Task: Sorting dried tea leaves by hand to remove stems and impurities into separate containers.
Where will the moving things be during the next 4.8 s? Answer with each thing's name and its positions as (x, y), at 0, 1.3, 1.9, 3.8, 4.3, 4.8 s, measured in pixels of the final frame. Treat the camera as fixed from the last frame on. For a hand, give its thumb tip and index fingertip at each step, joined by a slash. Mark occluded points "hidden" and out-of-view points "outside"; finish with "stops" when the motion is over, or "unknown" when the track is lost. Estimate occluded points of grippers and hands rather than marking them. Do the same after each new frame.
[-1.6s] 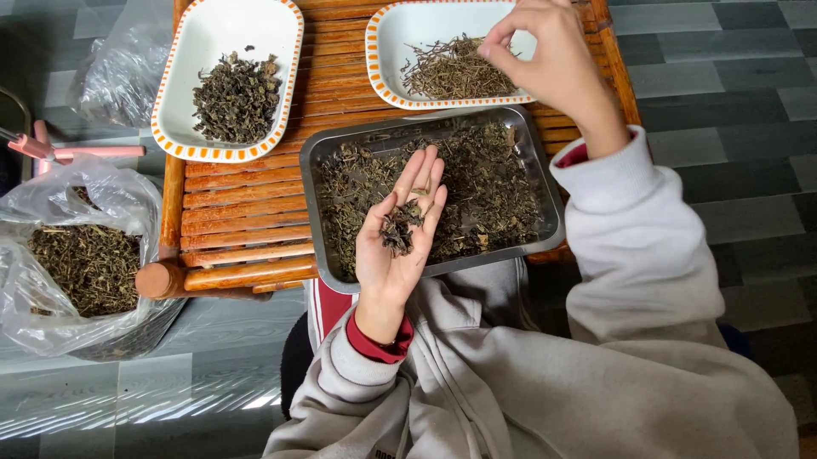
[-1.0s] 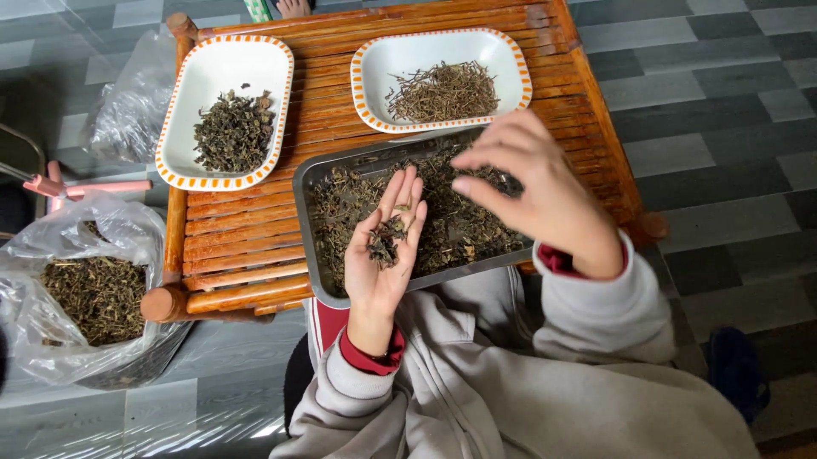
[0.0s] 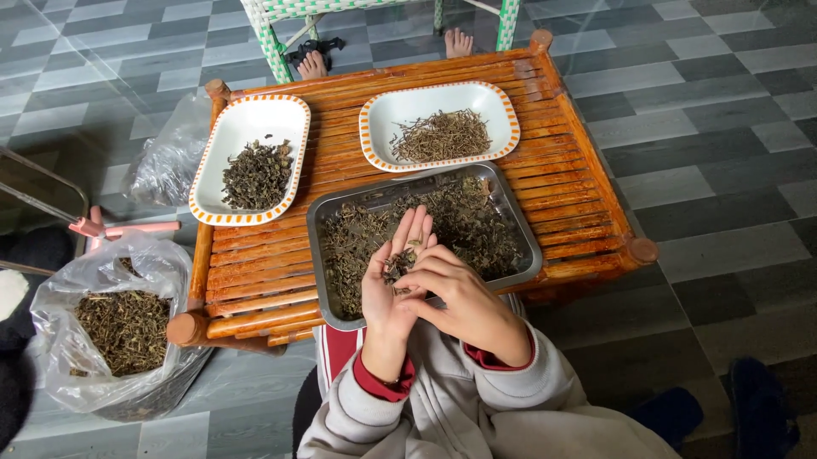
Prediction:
right hand: (403, 302)/(397, 288) (397, 293)/(393, 281) (395, 286)/(392, 280) (368, 230)/(391, 194) (375, 242)/(386, 217) (407, 260)/(403, 254)

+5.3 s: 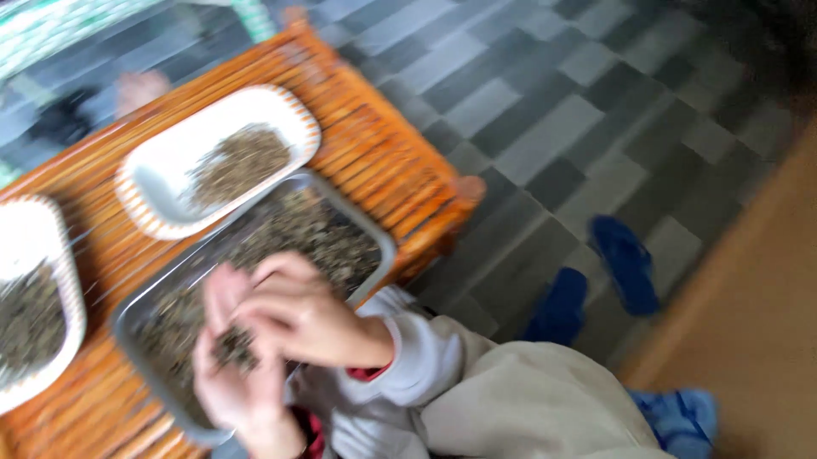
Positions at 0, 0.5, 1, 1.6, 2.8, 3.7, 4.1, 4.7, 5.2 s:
handful of dried tea leaves: (235, 347) (238, 344) (226, 353) (225, 361) (238, 357) (235, 353) (230, 356) (238, 357) (238, 354)
left hand: (206, 333)/(210, 282) (212, 332)/(217, 279) (191, 342)/(199, 284) (190, 351)/(196, 290) (191, 337)/(222, 283) (190, 339)/(216, 285) (185, 342)/(206, 290) (191, 337)/(213, 288) (194, 333)/(214, 285)
right hand: (244, 315)/(239, 315) (236, 305)/(226, 299) (237, 313)/(232, 314) (232, 332)/(225, 328) (212, 364)/(209, 365) (234, 232)/(243, 248) (193, 182)/(196, 175) (216, 371)/(217, 364) (213, 364)/(216, 358)

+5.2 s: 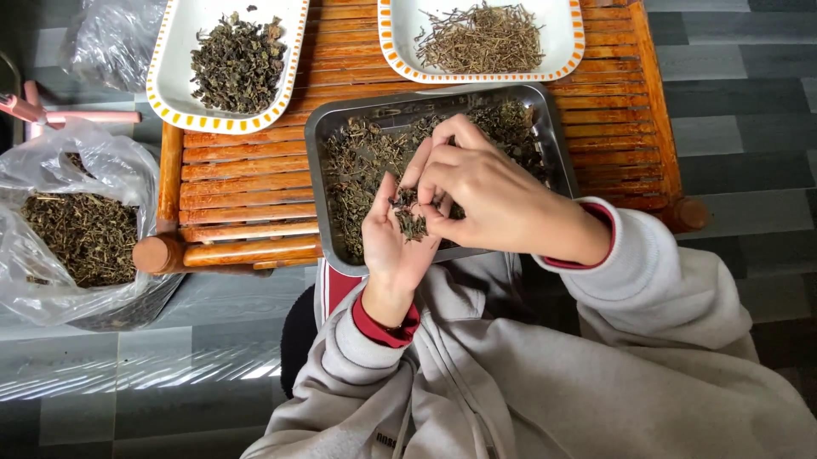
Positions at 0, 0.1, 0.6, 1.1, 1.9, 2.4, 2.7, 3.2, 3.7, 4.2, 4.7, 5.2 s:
handful of dried tea leaves: (410, 214) (410, 214) (412, 210) (411, 210) (417, 214) (419, 214) (418, 211) (414, 209) (416, 205) (419, 200) stops
left hand: (390, 172)/(430, 141) (389, 174)/(430, 146) (392, 174)/(427, 139) (394, 177)/(424, 137) (396, 172)/(436, 137) (399, 175)/(435, 142) (402, 178)/(428, 143) (397, 172)/(424, 135) (400, 172)/(421, 137) (405, 177)/(420, 151) (412, 180)/(425, 157) (415, 182)/(430, 168)
right hand: (422, 212)/(432, 210) (424, 204)/(437, 203) (500, 26)/(494, 39) (511, 43)/(520, 18) (429, 195)/(420, 185) (410, 179)/(413, 167) (419, 171)/(420, 162) (415, 187)/(421, 177) (431, 174)/(436, 166) (420, 170)/(427, 165) (419, 163)/(433, 160) (421, 165)/(432, 156)

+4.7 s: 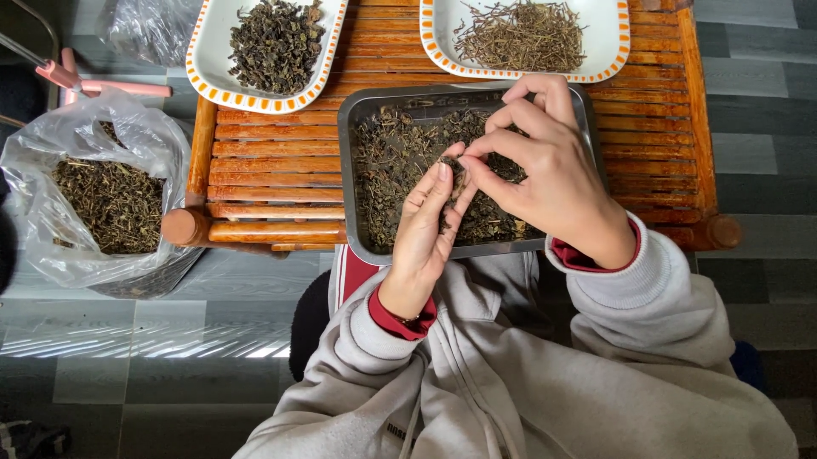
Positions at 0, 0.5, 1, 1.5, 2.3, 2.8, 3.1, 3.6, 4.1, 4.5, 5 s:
handful of dried tea leaves: (451, 189) (453, 186) (451, 185) (457, 191) (451, 203) (445, 201) (439, 202) (434, 200) (442, 196) stops
left hand: (447, 170)/(460, 148) (449, 172)/(464, 160) (455, 175)/(463, 151) (465, 179)/(473, 156) (462, 176)/(472, 157) (448, 168)/(458, 155) (442, 167)/(449, 157) (436, 166)/(442, 154) (443, 168)/(455, 151) (441, 168)/(457, 146) (437, 171)/(460, 152)
right hand: (460, 152)/(475, 150) (461, 154)/(473, 145) (467, 155)/(474, 148) (475, 167)/(476, 167) (473, 173)/(480, 167) (452, 161)/(467, 152) (447, 147)/(465, 145) (446, 143)/(458, 148) (458, 134)/(465, 130) (471, 143)/(470, 138) (468, 153)/(463, 157)

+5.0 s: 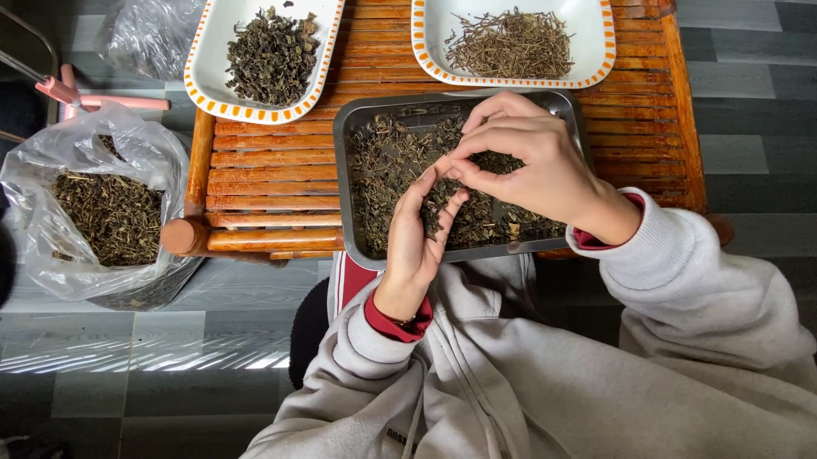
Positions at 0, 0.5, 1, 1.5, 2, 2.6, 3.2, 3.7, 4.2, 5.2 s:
left hand: (430, 177)/(452, 158) (439, 173)/(451, 158) (443, 176)/(453, 174) (431, 175)/(444, 193) (432, 181)/(444, 205) (427, 184)/(438, 196) (428, 172)/(426, 174) (428, 173)/(425, 173) (417, 170)/(417, 163) (413, 175)/(429, 132)
right hand: (459, 158)/(454, 162) (459, 163)/(442, 146) (455, 181)/(431, 168) (435, 187)/(425, 174) (439, 192)/(434, 177) (438, 199)/(433, 178) (527, 38)/(515, 47) outside/(596, 20) (613, 118)/(595, 113) (475, 196)/(469, 170)

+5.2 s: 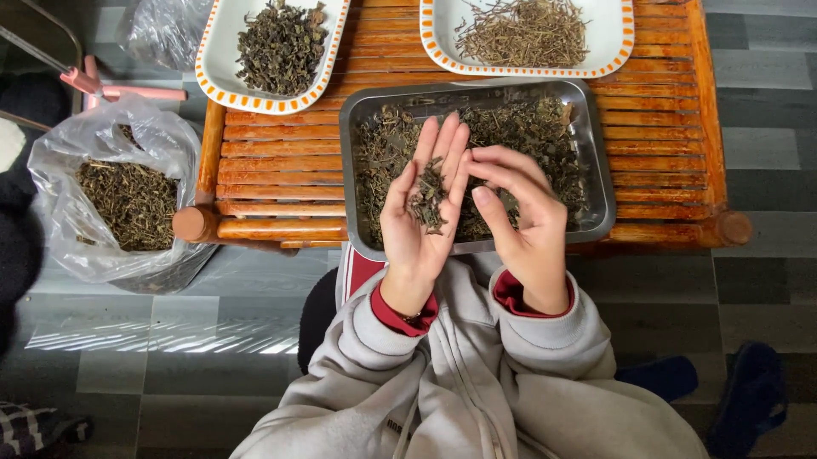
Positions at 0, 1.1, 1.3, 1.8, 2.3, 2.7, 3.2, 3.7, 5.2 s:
handful of dried tea leaves: (428, 199) (458, 210) (457, 211) (466, 217) (461, 214) (453, 211) (447, 210) (443, 206) (431, 194)
left hand: (415, 165)/(433, 121) (460, 179)/(482, 158) (460, 179)/(482, 164) (486, 182)/(503, 176) (473, 178)/(487, 172) (460, 169)/(469, 166) (458, 171)/(468, 152) (455, 174)/(454, 152) (422, 171)/(440, 134)
right hand: (475, 187)/(469, 160) (487, 157)/(479, 150) (484, 158)/(482, 149) (494, 185)/(498, 178) (477, 169)/(507, 172) (468, 158)/(494, 164) outside/(568, 34) (530, 46)/(542, 34) (440, 224)/(433, 215)

